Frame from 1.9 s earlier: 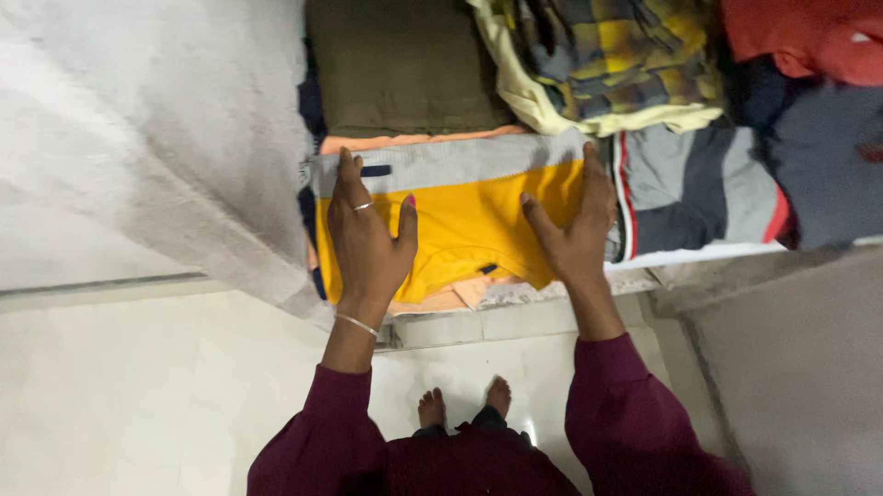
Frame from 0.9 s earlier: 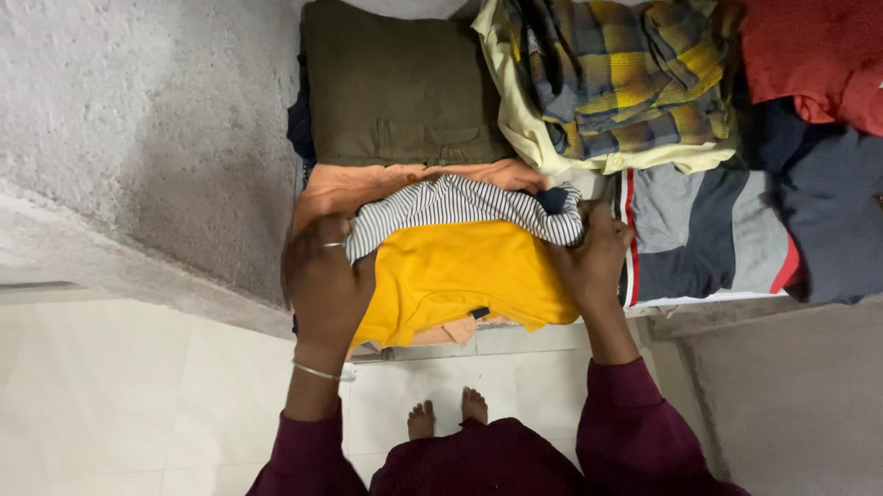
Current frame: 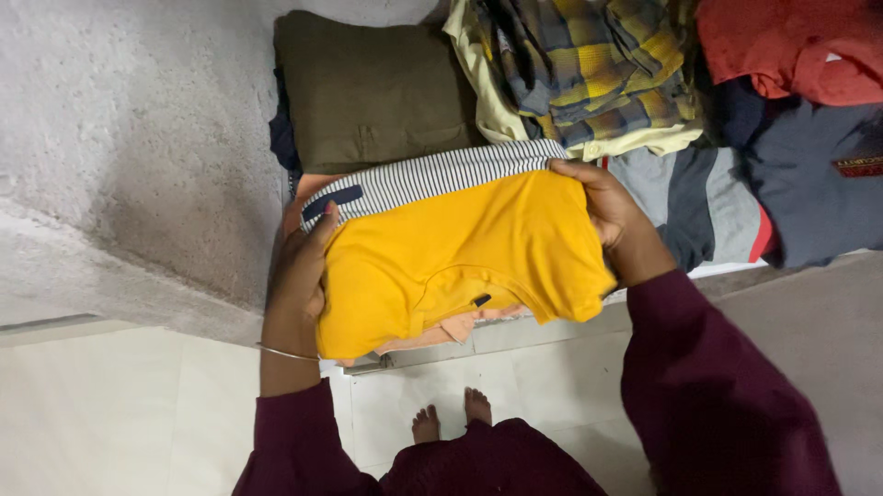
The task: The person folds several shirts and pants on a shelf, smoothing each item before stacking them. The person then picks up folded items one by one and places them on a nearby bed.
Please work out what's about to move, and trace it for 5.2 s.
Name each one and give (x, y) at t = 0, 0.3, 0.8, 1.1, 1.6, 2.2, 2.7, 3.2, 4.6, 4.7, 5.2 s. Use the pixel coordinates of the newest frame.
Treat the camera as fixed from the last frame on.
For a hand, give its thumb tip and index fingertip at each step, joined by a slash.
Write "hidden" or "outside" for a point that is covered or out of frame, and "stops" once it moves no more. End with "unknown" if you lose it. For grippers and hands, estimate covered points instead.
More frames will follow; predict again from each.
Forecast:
yellow T-shirt with striped panel: (455, 248) (460, 247) (459, 250) (493, 251) (592, 288) (779, 462) outside outside outside outside outside
left hand: (333, 205)/(332, 191) (329, 214)/(337, 190) (330, 246)/(317, 199) (351, 268)/(323, 217) (454, 263)/(472, 229) (651, 344)/(679, 332) (779, 466)/(807, 482) outside outside outside outside
right hand: (561, 164)/(541, 168) (594, 187)/(551, 185) (624, 204)/(556, 190) (691, 215)/(620, 192) (830, 330)/(749, 285) outside outside outside outside outside outside

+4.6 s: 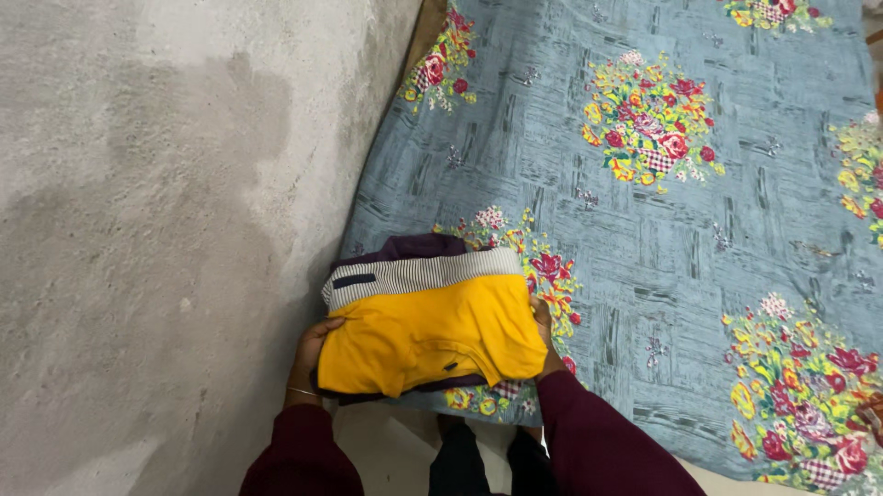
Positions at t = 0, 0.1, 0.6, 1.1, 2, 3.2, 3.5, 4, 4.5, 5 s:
yellow T-shirt with striped panel: (430, 320) (435, 323) (420, 324) (417, 328) (423, 335) (386, 302) stops
left hand: (343, 319)/(363, 314) (351, 319)/(358, 312) (331, 323)/(329, 301) (346, 321)/(328, 308) (351, 315)/(326, 313) (437, 382)/(362, 365) (464, 477)/outside outside unknown
right hand: (519, 301)/(493, 298) (519, 297)/(497, 296) (498, 299)/(482, 300) (489, 300)/(478, 303) (501, 338)/(493, 339) (454, 368)/(492, 306) (488, 440)/(503, 350) outside outside unknown

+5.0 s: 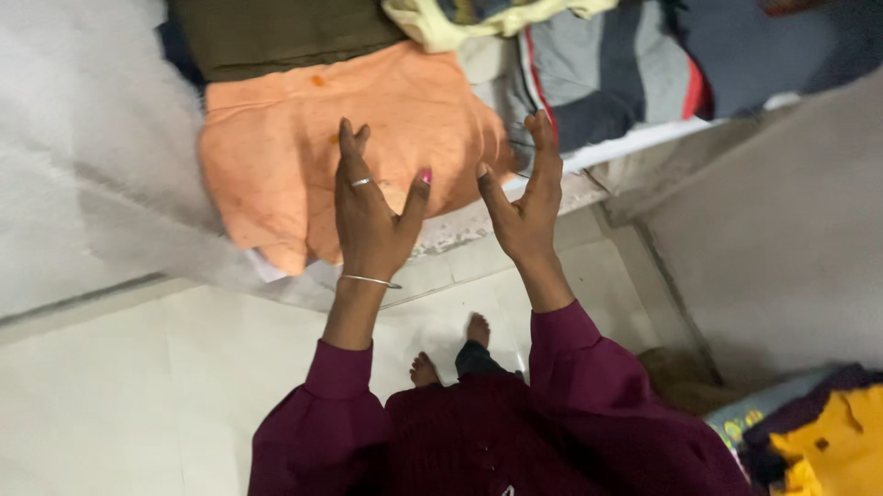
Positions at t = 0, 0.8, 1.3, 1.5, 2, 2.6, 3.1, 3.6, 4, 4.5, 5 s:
peach button-up shirt: (352, 154) (363, 163) (373, 172) (372, 173) (367, 168) (366, 168) (402, 165) (520, 162) (648, 243) (792, 392) (838, 472)
left hand: (426, 176)/(341, 122) (319, 127)/(221, 100) (296, 134)/(245, 128) (300, 136)/(257, 121) (301, 136)/(248, 106) (294, 148)/(295, 109) (318, 156)/(317, 112) (441, 156)/(424, 111) (593, 207)/(622, 160) (764, 333)/(822, 311) (841, 416)/outside
right hand: (481, 169)/(542, 116) (417, 132)/(464, 74) (432, 129)/(467, 105) (432, 127)/(456, 101) (423, 113)/(462, 52) (427, 133)/(408, 98) (499, 142)/(489, 114) (633, 155)/(637, 132) (762, 261)/(778, 237) (875, 483)/outside outside

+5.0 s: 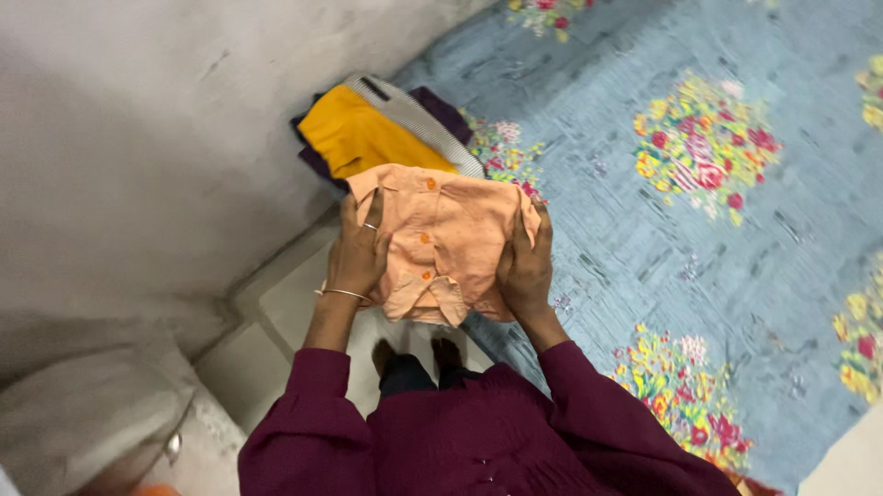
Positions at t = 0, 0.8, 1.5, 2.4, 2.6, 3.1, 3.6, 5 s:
peach button-up shirt: (441, 244) (464, 226) (522, 262) (514, 270) stops
left hand: (390, 235)/(378, 187) (429, 205)/(437, 156) (519, 226)/(523, 185) (383, 247)/(333, 201) (310, 281)/(233, 250) (106, 484)/outside outside outside
right hand: (512, 236)/(518, 206) (532, 241)/(554, 218) (567, 248)/(594, 225) (437, 236)/(469, 190) (344, 255)/(362, 194) (143, 415)/(94, 346) outside outside

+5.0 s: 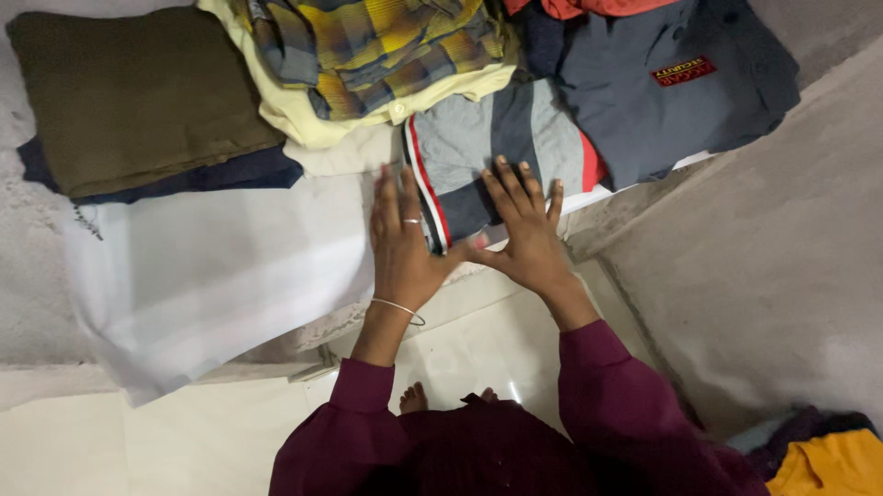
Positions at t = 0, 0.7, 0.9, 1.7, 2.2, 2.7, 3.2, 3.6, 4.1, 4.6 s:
grey garment with navy and red panels: (494, 158) (497, 155) (499, 159) (443, 198) (430, 206) (535, 249) (736, 398) outside outside outside
left hand: (479, 242)/(403, 168) (464, 167)/(414, 163) (460, 164)/(425, 163) (377, 195)/(372, 175) (370, 205)/(358, 180) (476, 224)/(476, 199) (695, 336)/(699, 316) (796, 440)/(803, 432) outside outside
right hand: (459, 260)/(488, 172) (502, 235)/(555, 158) (501, 233)/(555, 157) (524, 187)/(564, 186) (527, 172)/(518, 169) (652, 266)/(637, 245) outside/(852, 481) outside outside outside

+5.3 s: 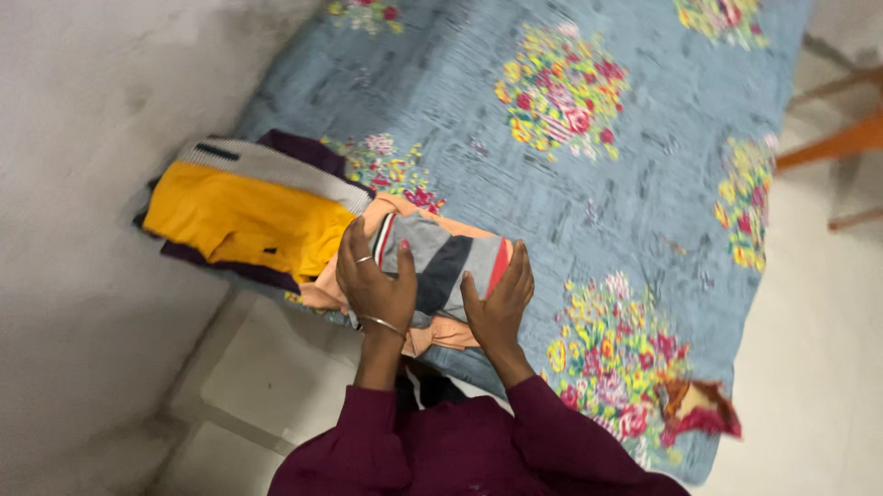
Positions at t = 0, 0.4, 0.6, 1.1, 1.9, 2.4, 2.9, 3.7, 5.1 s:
left hand: (403, 247)/(356, 219) (245, 343)/(136, 367) (142, 456)/outside outside unknown
right hand: (466, 277)/(520, 245) (386, 291)/(438, 237) (317, 317)/(359, 247) outside unknown

